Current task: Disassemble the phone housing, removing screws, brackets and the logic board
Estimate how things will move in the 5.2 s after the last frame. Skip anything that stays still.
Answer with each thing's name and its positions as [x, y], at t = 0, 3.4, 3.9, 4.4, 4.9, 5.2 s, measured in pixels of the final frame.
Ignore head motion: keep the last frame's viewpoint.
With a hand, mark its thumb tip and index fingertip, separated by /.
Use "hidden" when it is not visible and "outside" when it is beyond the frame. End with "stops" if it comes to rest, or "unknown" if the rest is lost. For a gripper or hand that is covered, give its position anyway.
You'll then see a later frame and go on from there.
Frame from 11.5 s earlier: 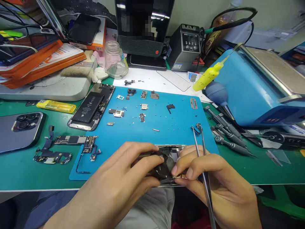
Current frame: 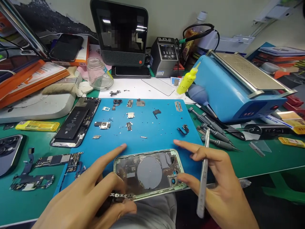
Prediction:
green phone rear housing: [148, 174] [149, 165] stops
metal tweezers: [204, 174] [213, 168] [192, 162] [170, 157] [171, 169] [172, 169]
black flex cable with metal bracket: [117, 197] [139, 182] [141, 179] [143, 176] [145, 174] [145, 173]
left hand: [129, 196]/[118, 190] [151, 174]/[152, 177] unknown
right hand: [176, 167]/[193, 160] [201, 161]/[196, 137] [180, 157]/[177, 153] [173, 156]/[166, 156] [155, 165]/[157, 180] [153, 164]/[154, 176]

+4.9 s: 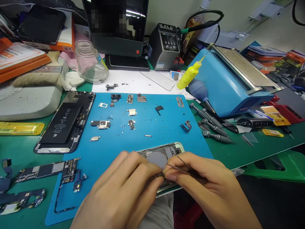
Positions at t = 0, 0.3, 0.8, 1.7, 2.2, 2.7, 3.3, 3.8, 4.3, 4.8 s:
metal tweezers: [185, 170] [185, 170] [190, 178] [195, 198] [192, 204] [192, 196] [191, 191] [189, 187] [185, 185] [182, 191]
black flex cable with metal bracket: [156, 176] [156, 176] [163, 179] [164, 182] [163, 182] [166, 185] [166, 182] stops
left hand: [155, 177]/[161, 181] [155, 177]/[161, 182] [154, 177]/[164, 180] [156, 182]/[164, 185] [160, 183]/[166, 184] [160, 185]/[166, 186] [161, 184]/[165, 184] [160, 181]/[163, 181] [159, 182]/[161, 182] [160, 184]/[162, 184]
right hand: [167, 166]/[170, 182] [164, 165]/[166, 179] [164, 173]/[168, 178] [169, 182]/[169, 183] [169, 183]/[167, 185] [167, 184]/[170, 186] [170, 181]/[170, 183] [170, 179]/[168, 184] [171, 179]/[166, 180] [176, 178]/[167, 182]

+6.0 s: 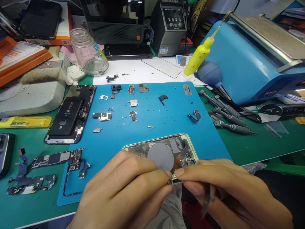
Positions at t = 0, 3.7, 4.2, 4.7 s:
left hand: [159, 178]/[171, 178] [151, 181]/[164, 174] [156, 183]/[166, 175] [154, 179]/[166, 175]

